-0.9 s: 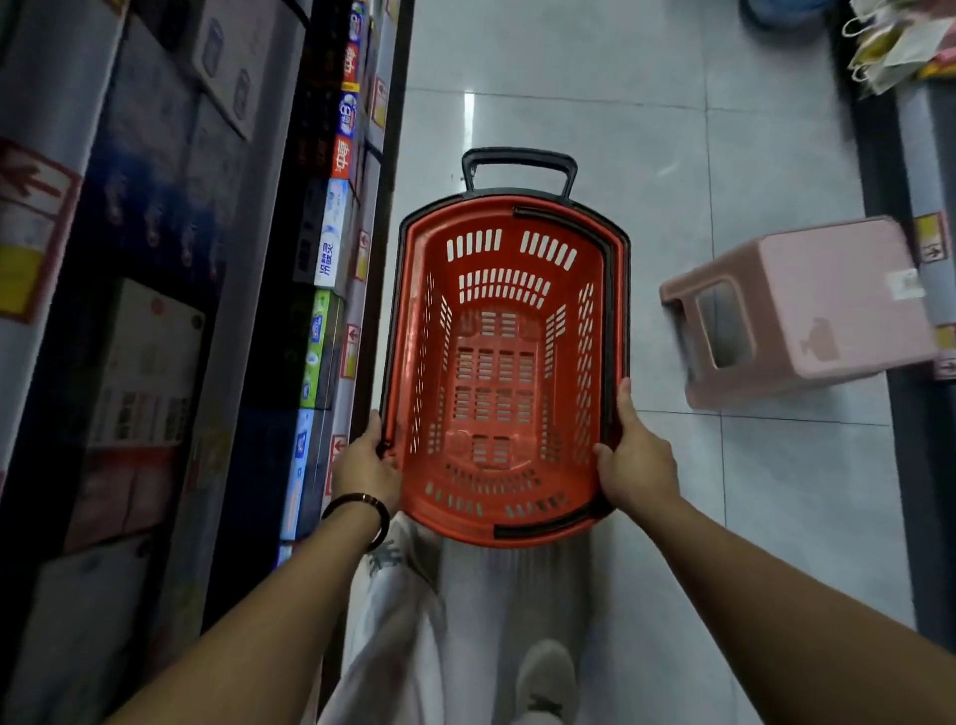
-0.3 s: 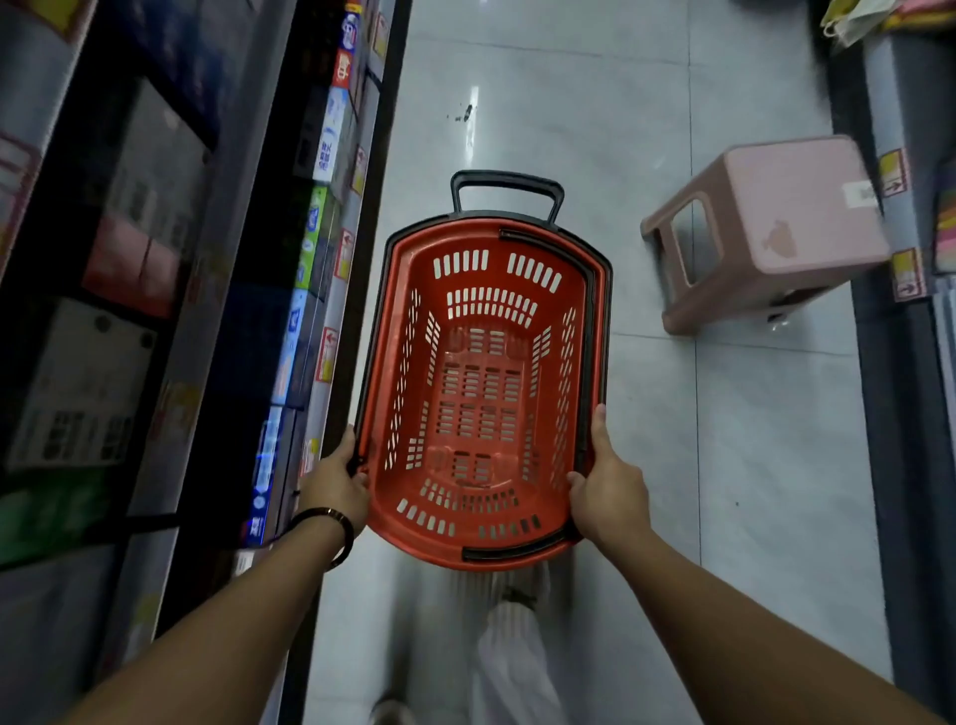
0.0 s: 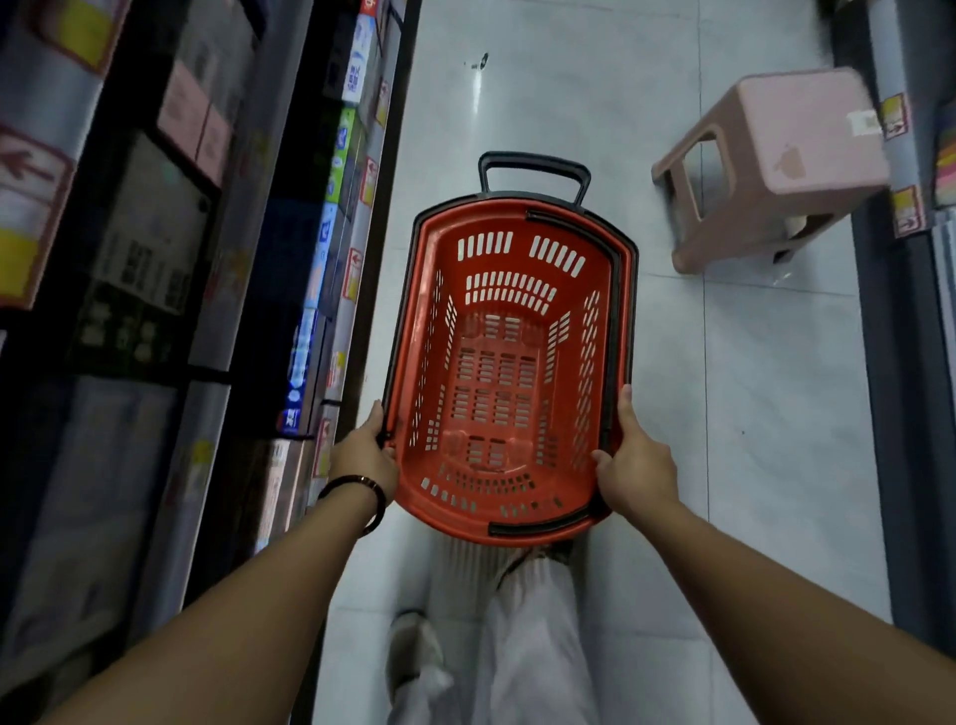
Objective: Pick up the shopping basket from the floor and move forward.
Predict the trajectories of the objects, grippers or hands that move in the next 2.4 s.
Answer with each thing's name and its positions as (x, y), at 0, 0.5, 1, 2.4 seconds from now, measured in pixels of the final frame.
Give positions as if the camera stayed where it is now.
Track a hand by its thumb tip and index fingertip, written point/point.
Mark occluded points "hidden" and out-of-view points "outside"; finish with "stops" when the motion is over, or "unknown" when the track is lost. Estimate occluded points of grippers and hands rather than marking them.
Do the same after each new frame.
red plastic shopping basket: (505, 368) (509, 523) (518, 702) outside
left hand: (382, 445)/(376, 398) (371, 610)/(362, 552) outside/(355, 716) outside
right hand: (597, 442)/(634, 377) (604, 599)/(644, 532) outside/(663, 718) outside

